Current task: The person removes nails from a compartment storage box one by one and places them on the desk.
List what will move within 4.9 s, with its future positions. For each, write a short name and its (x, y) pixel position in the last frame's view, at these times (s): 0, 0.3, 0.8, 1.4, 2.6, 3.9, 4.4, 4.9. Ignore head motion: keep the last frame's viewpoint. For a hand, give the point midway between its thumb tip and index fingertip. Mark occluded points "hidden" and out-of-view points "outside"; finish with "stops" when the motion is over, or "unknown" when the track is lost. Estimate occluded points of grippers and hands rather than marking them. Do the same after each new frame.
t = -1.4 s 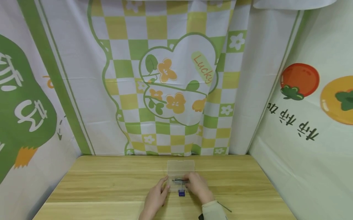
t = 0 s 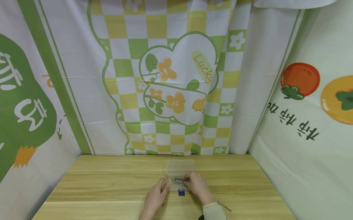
thin metal nail: hidden hidden (178, 179) (178, 179) (179, 180) (190, 180) (196, 182) (206, 187)
right hand: (185, 181) (185, 181) (185, 181) (185, 180) (186, 180) (197, 181) (204, 182) (214, 190)

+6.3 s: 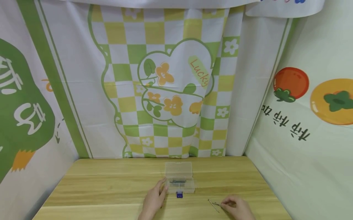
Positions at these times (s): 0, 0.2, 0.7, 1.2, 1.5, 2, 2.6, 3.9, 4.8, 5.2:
right hand: (223, 204) (223, 204) (222, 205) (223, 205) (223, 205) (223, 205) (224, 203) (199, 184) (187, 181) (183, 182)

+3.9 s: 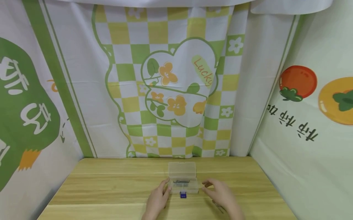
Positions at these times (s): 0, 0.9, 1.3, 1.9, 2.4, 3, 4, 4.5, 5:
right hand: (203, 185) (191, 182) (187, 182) (185, 183) stops

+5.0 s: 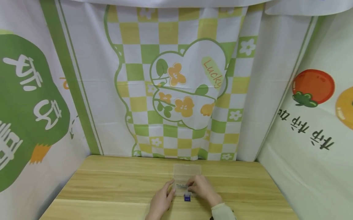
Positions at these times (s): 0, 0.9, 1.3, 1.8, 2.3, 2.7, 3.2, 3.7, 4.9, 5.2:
thin metal nail: hidden hidden (184, 185) (184, 186) (184, 185) (184, 185) (184, 185) (186, 186) (204, 197) (211, 202)
right hand: (190, 187) (189, 187) (190, 186) (190, 186) (191, 185) (191, 185) (191, 185) (193, 185) (210, 198) (217, 203)

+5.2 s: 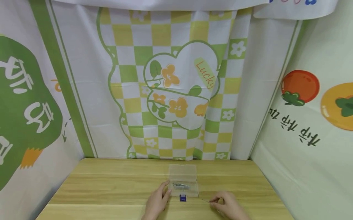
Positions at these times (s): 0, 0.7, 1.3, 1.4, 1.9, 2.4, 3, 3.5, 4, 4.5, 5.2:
thin metal nail: (206, 200) (217, 205) (219, 206) (219, 206) (219, 206) (218, 206) (219, 205) (220, 203) (221, 202) hidden hidden
right hand: (211, 201) (221, 206) (224, 207) (224, 207) (223, 207) (223, 207) (223, 206) (223, 204) (223, 202) (214, 189) (194, 182)

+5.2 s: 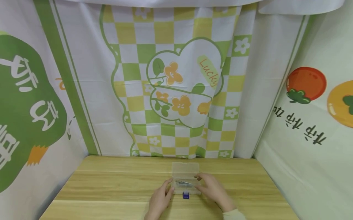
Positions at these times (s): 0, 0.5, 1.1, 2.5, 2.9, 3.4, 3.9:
right hand: (197, 180) (190, 182) (189, 185) stops

